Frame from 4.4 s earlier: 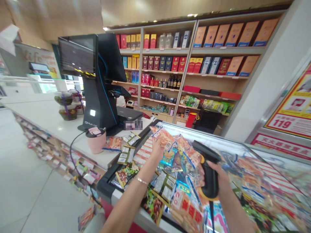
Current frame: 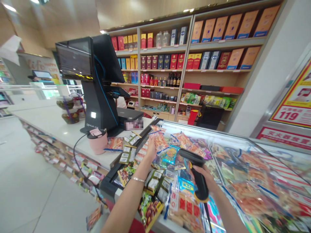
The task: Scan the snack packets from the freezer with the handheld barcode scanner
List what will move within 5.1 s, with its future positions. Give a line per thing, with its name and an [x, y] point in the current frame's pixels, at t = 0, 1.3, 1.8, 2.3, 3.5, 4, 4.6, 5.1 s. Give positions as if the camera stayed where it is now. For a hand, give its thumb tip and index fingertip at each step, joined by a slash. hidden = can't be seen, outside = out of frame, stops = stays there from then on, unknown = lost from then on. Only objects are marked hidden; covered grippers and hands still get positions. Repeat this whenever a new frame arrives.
black and yellow barcode scanner: [198, 173] hidden hidden hidden [203, 160] [201, 161] [206, 159] [203, 161]
orange snack packet with blue edges: hidden [290, 225] outside [275, 228] stops
orange snack packet with blue edges: [190, 146] [190, 146] [190, 146] [190, 146] [190, 146] [189, 146] [180, 139] [175, 134]

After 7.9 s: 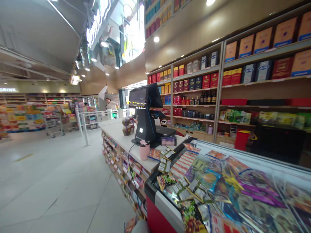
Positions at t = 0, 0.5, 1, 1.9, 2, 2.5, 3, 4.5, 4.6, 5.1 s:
black and yellow barcode scanner: hidden hidden outside [233, 189] [233, 191] [233, 193] [232, 193] hidden hidden hidden
green and white snack packet: hidden hidden [197, 167] [192, 156] [196, 158] [195, 156] [196, 157] outside outside outside

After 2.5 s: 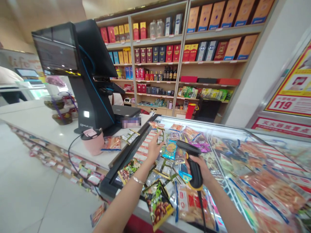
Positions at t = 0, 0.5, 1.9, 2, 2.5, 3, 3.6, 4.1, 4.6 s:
black and yellow barcode scanner: [194, 166] [193, 167] hidden hidden hidden outside [179, 146] [178, 147] [172, 151]
green and white snack packet: [160, 136] [161, 136] [287, 199] [286, 198] [282, 198] [243, 232] hidden hidden hidden
green and white snack packet: hidden hidden hidden hidden hidden hidden [160, 161] [154, 145] [148, 138]
left hand: [163, 142]/[161, 132] [164, 142]/[162, 132] [301, 221]/[276, 186] [300, 219]/[275, 184] [291, 211]/[274, 183] [183, 149]/[178, 135] [166, 160]/[162, 154] [151, 136]/[148, 138] [147, 136]/[141, 136]

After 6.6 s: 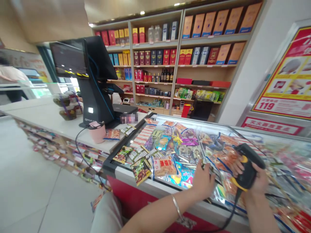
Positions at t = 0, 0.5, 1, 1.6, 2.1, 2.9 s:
black and yellow barcode scanner: hidden hidden [245, 165] [226, 146] [174, 140] [170, 142]
left hand: [213, 176]/[210, 164] [207, 170]/[210, 164] [203, 172]/[204, 160] [164, 127]/[164, 122] [143, 151]/[143, 148] [145, 148]/[145, 147]

